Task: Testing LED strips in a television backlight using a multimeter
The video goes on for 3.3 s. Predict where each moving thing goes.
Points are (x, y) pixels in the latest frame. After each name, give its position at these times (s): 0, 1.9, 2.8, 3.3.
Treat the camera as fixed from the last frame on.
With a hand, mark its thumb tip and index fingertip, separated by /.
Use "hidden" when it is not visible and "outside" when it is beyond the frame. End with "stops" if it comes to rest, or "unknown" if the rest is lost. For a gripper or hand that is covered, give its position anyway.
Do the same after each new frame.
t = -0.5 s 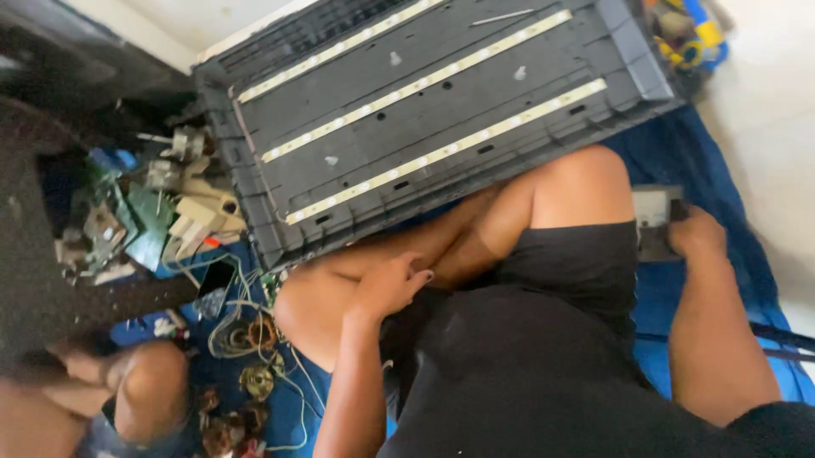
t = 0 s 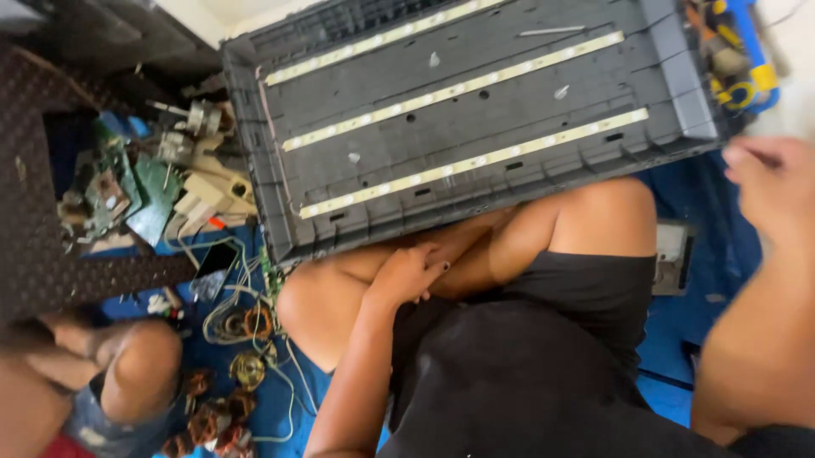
left hand: (444, 264)/(442, 249) (443, 254)/(443, 240) (469, 282)/(451, 258) (462, 278)/(452, 273)

